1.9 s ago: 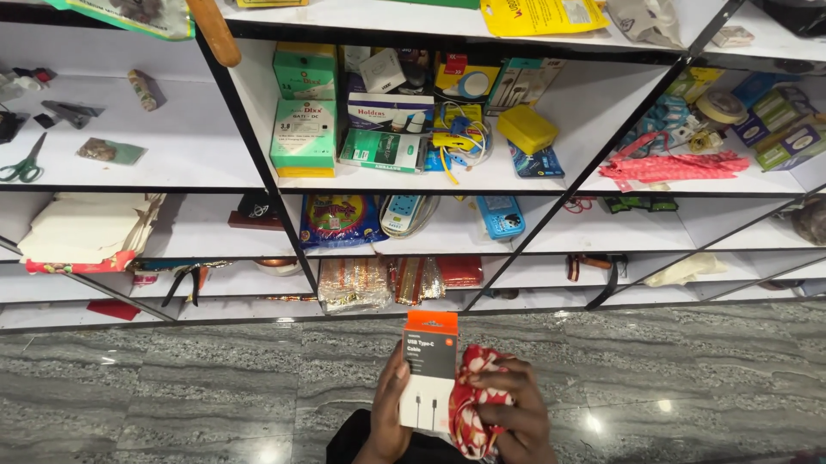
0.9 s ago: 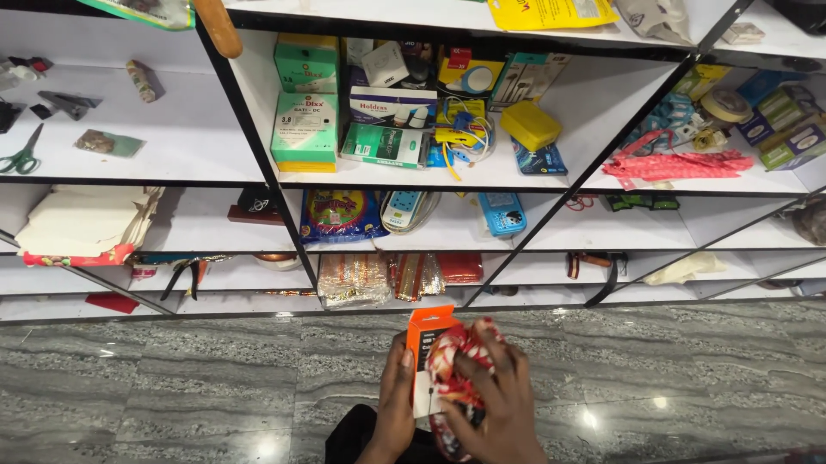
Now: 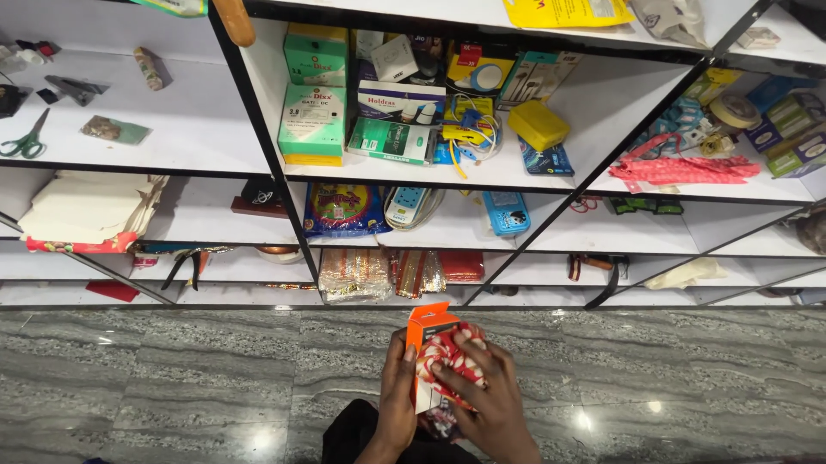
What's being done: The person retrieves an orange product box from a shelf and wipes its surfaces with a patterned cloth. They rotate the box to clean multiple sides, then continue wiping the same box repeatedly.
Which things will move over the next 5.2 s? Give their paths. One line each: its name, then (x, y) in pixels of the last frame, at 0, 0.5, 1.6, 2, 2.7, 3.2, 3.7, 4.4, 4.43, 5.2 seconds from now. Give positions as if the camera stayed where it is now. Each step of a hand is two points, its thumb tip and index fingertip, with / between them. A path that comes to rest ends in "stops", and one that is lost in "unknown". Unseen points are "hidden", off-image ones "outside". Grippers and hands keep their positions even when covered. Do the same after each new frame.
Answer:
red patterned cloth: (450, 374) (453, 377) (449, 397) (452, 385) (458, 385) (464, 374) (465, 372) (462, 388) (461, 389) (479, 372)
right hand: (452, 394)/(439, 366) (453, 386)/(445, 360) (454, 428)/(439, 403) (448, 413)/(441, 388) (457, 397)/(452, 366) (465, 381)/(461, 350) (474, 373)/(467, 339) (482, 409)/(456, 389) (483, 407)/(457, 388) (500, 374)/(484, 345)

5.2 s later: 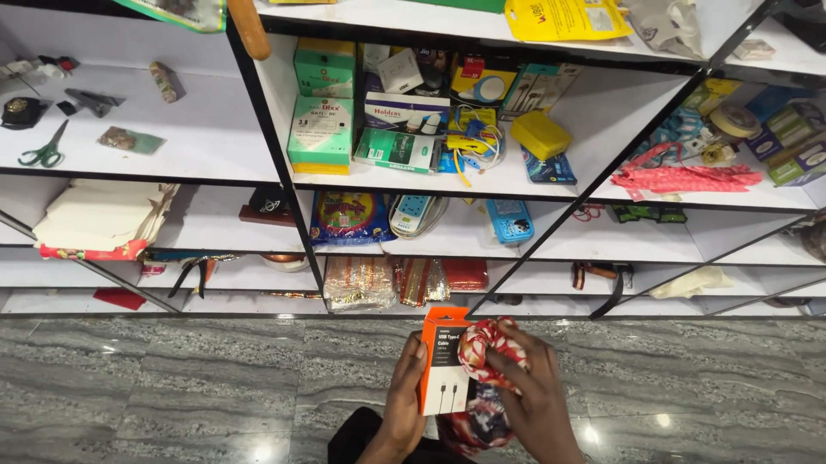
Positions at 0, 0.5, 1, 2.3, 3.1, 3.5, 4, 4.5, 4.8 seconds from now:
orange USB cable box: (444, 361) (445, 359) (445, 359) (428, 348) (442, 360) (444, 363) (442, 361) (442, 356) (435, 354)
red patterned cloth: (484, 380) (478, 381) (472, 378) (461, 397) (469, 379) (471, 377) (467, 380) stops
left hand: (419, 350)/(436, 336) (421, 347)/(418, 335) (424, 349)/(426, 331) (397, 343)/(407, 320) (418, 353)/(417, 339) (423, 354)/(421, 339) (421, 353)/(419, 338) (419, 348)/(423, 328) (411, 347)/(424, 332)
right hand: (505, 383)/(489, 354) (493, 378)/(474, 350) (489, 381)/(474, 349) (481, 411)/(456, 402) (479, 385)/(463, 363) (482, 380)/(471, 353) (478, 382)/(466, 358) (473, 388)/(457, 370) (481, 380)/(463, 361)

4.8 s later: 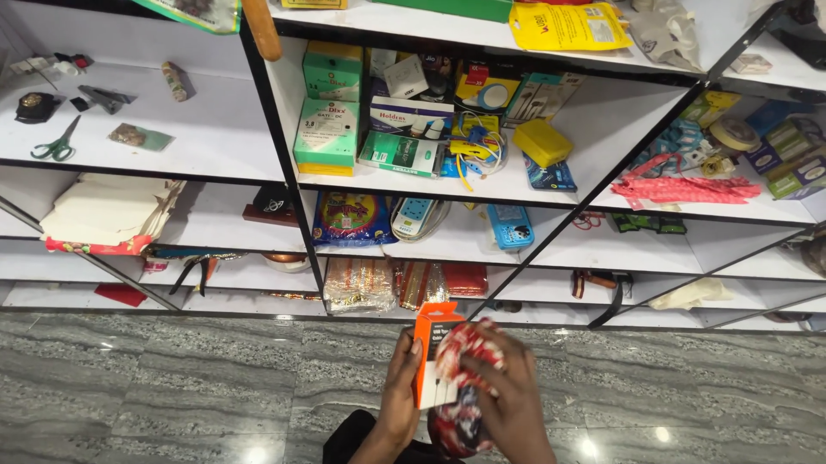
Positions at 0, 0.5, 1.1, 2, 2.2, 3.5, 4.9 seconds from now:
orange USB cable box: (438, 356) (443, 360) (441, 358) (452, 342) (439, 331) (460, 335) (460, 340)
red patterned cloth: (466, 382) (472, 375) (462, 376) (492, 354) (471, 367) (492, 365) (489, 371)
left hand: (414, 348)/(427, 334) (422, 349)/(431, 330) (418, 350)/(429, 331) (425, 332)/(443, 313) (408, 322)/(422, 298) (430, 324)/(449, 301) (433, 328)/(446, 309)
right hand: (483, 382)/(465, 362) (489, 380)/(468, 354) (465, 391)/(448, 379) (510, 358)/(491, 333) (485, 386)/(459, 372) (513, 372)/(488, 345) (512, 375)/(487, 337)

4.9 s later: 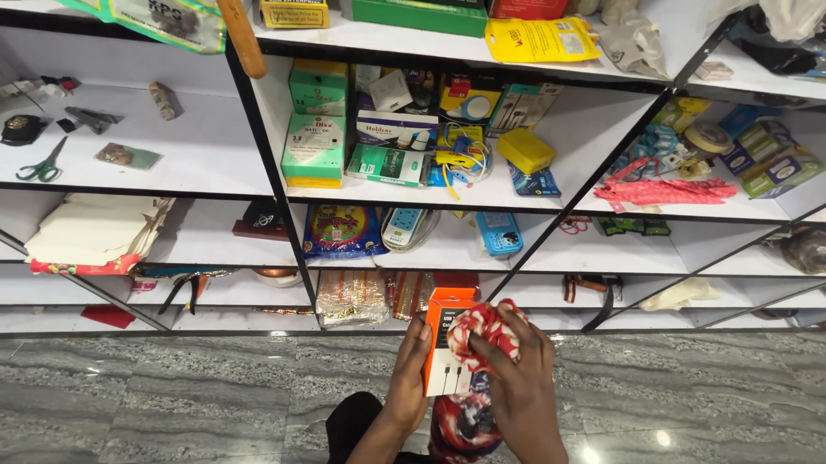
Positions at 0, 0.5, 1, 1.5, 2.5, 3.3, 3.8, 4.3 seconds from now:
red patterned cloth: (478, 371) (478, 361) (475, 368) (475, 365) (494, 367) (473, 393) (466, 402) (465, 396)
left hand: (421, 332)/(434, 313) (428, 336)/(436, 316) (424, 331)/(437, 313) (424, 330)/(433, 313) (417, 345)/(439, 322) (415, 331)/(440, 322) (417, 335)/(438, 328) (414, 335)/(440, 333)
right hand: (500, 374)/(473, 338) (498, 371)/(479, 327) (493, 377)/(468, 347) (491, 367)/(468, 332) (505, 379)/(496, 357) (489, 402)/(464, 396) (478, 418)/(455, 416) (477, 415)/(459, 413)

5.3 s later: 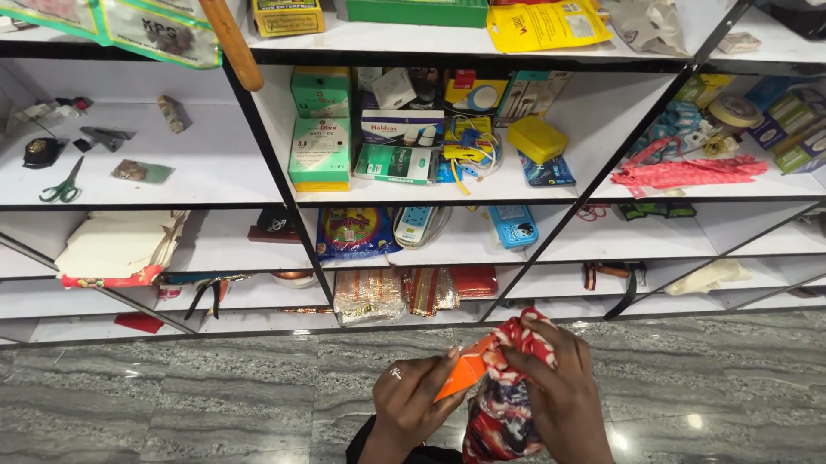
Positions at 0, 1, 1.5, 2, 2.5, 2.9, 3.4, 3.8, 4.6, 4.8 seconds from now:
red patterned cloth: (510, 382) (506, 382) (502, 389) (497, 374) (495, 364) (496, 356) (494, 364) (501, 365) (503, 371) (500, 379)
left hand: (467, 385)/(453, 352) (466, 393)/(452, 362) (457, 374)/(437, 345) (466, 379)/(450, 349) (466, 366)/(447, 341) (459, 364)/(444, 338) (462, 372)/(448, 341) (457, 368)/(441, 342) (465, 378)/(450, 350) (464, 375)/(451, 346)
right hand: (537, 381)/(508, 353) (518, 389)/(496, 375) (524, 384)/(507, 385) (516, 377)/(488, 361) (520, 357)/(491, 331) (516, 355)/(493, 327) (521, 363)/(493, 338) (525, 369)/(503, 345) (528, 374)/(503, 344) (517, 382)/(495, 364)

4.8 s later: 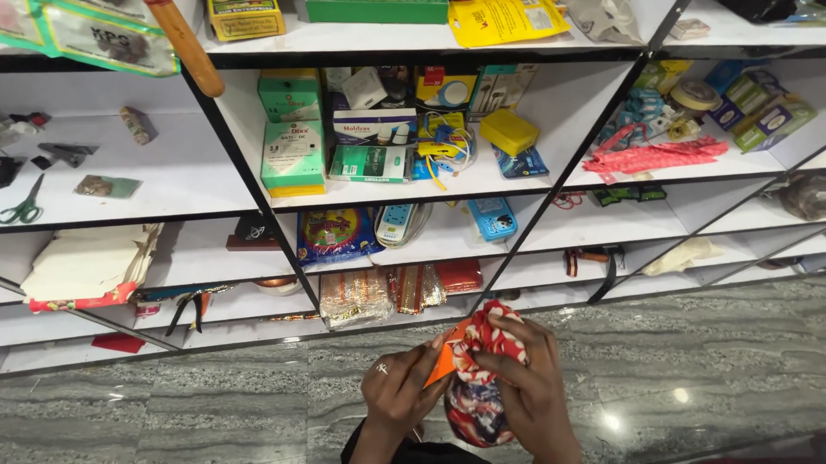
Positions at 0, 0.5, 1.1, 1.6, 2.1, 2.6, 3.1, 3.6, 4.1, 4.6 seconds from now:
orange USB cable box: (448, 357) (433, 360) (431, 368) (430, 366) (428, 365) (425, 365) (423, 362) (423, 360) (438, 354) (421, 352)
red patterned cloth: (485, 370) (487, 356) (479, 358) (475, 367) (473, 380) (466, 391) (468, 384) (469, 380) (470, 363) (456, 368)
left hand: (451, 369)/(437, 341) (446, 370)/(419, 341) (424, 356)/(415, 331) (422, 351)/(418, 330) (419, 345)/(422, 326) (410, 343)/(411, 324) (408, 341)/(418, 323) (408, 339)/(418, 321) (421, 349)/(427, 324) (405, 353)/(424, 327)
right hand: (503, 372)/(480, 356) (506, 358)/(486, 334) (494, 366)/(470, 349) (491, 354)/(469, 336) (485, 375)/(463, 365) (476, 405)/(448, 411) (480, 404)/(448, 407) (476, 393)/(449, 398) (488, 366)/(467, 320) (464, 379)/(444, 367)

